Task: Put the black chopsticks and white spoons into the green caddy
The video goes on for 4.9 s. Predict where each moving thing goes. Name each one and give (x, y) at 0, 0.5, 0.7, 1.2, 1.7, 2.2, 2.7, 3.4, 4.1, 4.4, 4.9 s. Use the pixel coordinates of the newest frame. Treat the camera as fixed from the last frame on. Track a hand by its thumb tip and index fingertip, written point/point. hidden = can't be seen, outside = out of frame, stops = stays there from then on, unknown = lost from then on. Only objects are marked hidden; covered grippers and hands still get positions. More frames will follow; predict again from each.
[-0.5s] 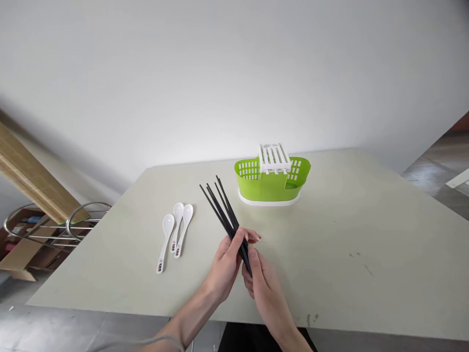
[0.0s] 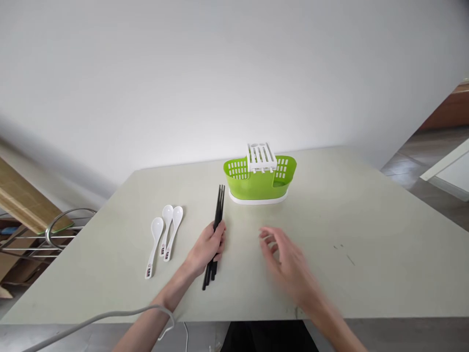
pair of black chopsticks: (217, 237) (227, 234) (232, 235) (235, 246) (245, 246) stops
pair of black chopsticks: (214, 237) (226, 234) (231, 234) (231, 240) (229, 236) stops
pair of black chopsticks: (215, 237) (226, 234) (232, 235) (233, 246) stops
white spoon: (174, 231) (174, 231) (174, 231) (174, 231) (174, 231) (174, 231) (172, 220) (287, 229) (307, 236) (303, 242) (303, 242)
two white spoons: (160, 237) (160, 237) (160, 237) (160, 237) (160, 237) (161, 227) (166, 223) (280, 226) (293, 229) (284, 236) (284, 236)
left hand: (232, 219)/(224, 232) (231, 244)/(232, 239) (233, 243)/(235, 242) (240, 236)/(234, 235) (186, 228)/(177, 222) (176, 235)/(152, 227) (168, 233)/(161, 241) (277, 239)/(268, 241) (296, 255)/(284, 234) (260, 218)/(252, 208) (214, 201)/(212, 202)
right hand: (262, 241)/(259, 233) (253, 202)/(246, 196) (254, 199)/(247, 195) (269, 209)/(265, 206) (267, 222)/(263, 218) (287, 255)/(280, 246) (314, 251)/(309, 245) (333, 245)/(327, 243) stops

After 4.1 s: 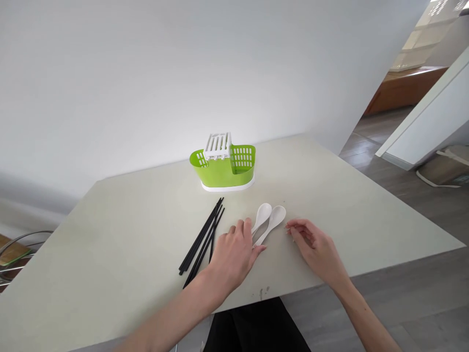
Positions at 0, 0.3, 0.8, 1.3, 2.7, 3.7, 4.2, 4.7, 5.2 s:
pair of black chopsticks: (211, 244) (211, 244) (211, 244) (211, 244) (211, 244) (205, 239) (202, 248) (198, 253) (185, 230)
two white spoons: (258, 222) (248, 230) stops
left hand: (261, 246)/(251, 228) (222, 218)/(217, 208) (181, 207)/(181, 207) (177, 209)/(180, 212) (200, 233)/(193, 234) (204, 252)/(202, 254) (195, 266)/(196, 274) (187, 265)/(188, 281) (200, 233)/(200, 242)
right hand: (292, 228)/(288, 228) (293, 228)/(287, 228) (292, 230)/(288, 230) (277, 201)/(271, 193) (294, 214)/(299, 198) (309, 220)/(310, 215) (308, 221)/(307, 218) (308, 221)/(306, 219) (227, 274)/(219, 259)

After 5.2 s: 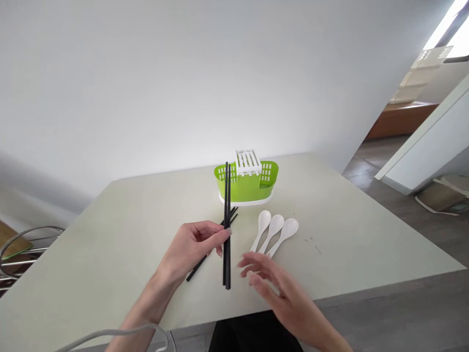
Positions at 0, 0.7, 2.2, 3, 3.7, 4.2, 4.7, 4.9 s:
pair of black chopsticks: (227, 227) (236, 243) (232, 244) (200, 152) (220, 165) stops
left hand: (231, 233)/(227, 242) (239, 236)/(239, 244) (216, 218)/(218, 231) (191, 139)/(192, 145) (224, 156)/(220, 163) (210, 185)/(205, 194) (221, 228)/(216, 230) (218, 229)/(216, 230)
right hand: (253, 274)/(242, 261) (249, 267)/(235, 272) (263, 274)/(243, 281) (302, 234)/(296, 237) (300, 236)/(296, 239) stops

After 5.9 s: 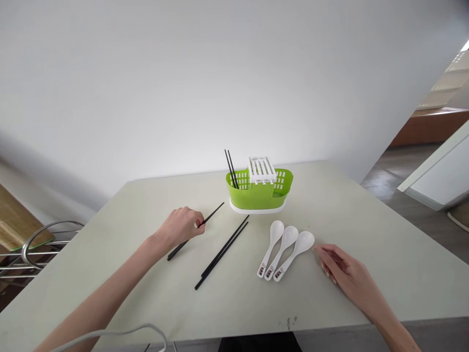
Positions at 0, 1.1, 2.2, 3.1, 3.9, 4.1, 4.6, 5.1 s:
pair of black chopsticks: (196, 230) (229, 193) (241, 203) (217, 161) (229, 168) stops
left hand: (202, 226)/(202, 229) (221, 181)/(225, 184) (232, 193)/(231, 202) (219, 156)/(213, 159) (234, 171)/(226, 172) (236, 171)/(229, 172) (229, 170)/(223, 170) (217, 193)/(211, 197)
right hand: (319, 251)/(314, 252) (272, 223)/(259, 214) (277, 228)/(266, 240) (336, 244)/(330, 239) (335, 244)/(329, 240) (336, 244)/(329, 241) stops

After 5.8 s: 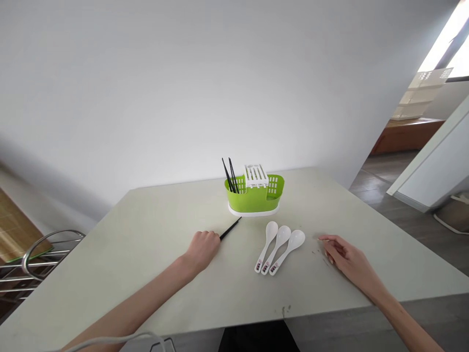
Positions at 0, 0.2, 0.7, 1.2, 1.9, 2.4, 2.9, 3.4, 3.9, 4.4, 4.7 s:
pair of black chopsticks: (218, 240) (216, 238) (209, 216) (227, 222) (220, 225) (225, 228) (222, 224) (220, 214) (207, 165) (222, 172) (224, 174)
left hand: (211, 247)/(214, 250) (203, 244)/(209, 249) (211, 211)/(213, 214) (221, 216)/(226, 216) (217, 221)/(221, 221) (226, 226)/(229, 229) (224, 223)/(226, 227) (206, 205)/(208, 204) (204, 160)/(200, 165) (227, 173)/(221, 175) (228, 177)/(222, 180)
right hand: (324, 242)/(320, 242) (324, 242)/(320, 241) (287, 245)/(280, 243) (240, 254)/(240, 262) (234, 258)/(232, 264) (236, 252)/(243, 266) (242, 244)/(247, 260) (274, 258)/(276, 272) (331, 249)/(331, 260) (328, 251)/(327, 262) (327, 252)/(326, 262)

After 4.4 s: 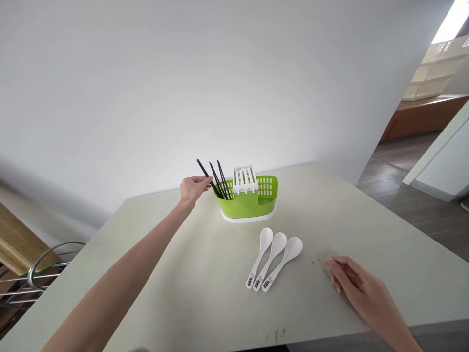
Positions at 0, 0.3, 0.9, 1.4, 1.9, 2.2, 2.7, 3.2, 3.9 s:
white spoon: (283, 262) (283, 262) (283, 262) (283, 262) (289, 273) (258, 216) (213, 185) (211, 189) (213, 192)
left hand: (216, 178)/(210, 181) (218, 182)/(213, 185) (207, 183)/(205, 190) (192, 233)/(196, 243) (192, 242)/(196, 253) (193, 244)/(197, 255) stops
right hand: (330, 263)/(330, 274) (328, 265)/(329, 275) (328, 266)/(330, 276) (308, 250)/(308, 247) (301, 246)/(314, 262) (284, 197)/(293, 214) (217, 172)/(223, 171) (215, 189)/(216, 187) (258, 216)/(255, 214)

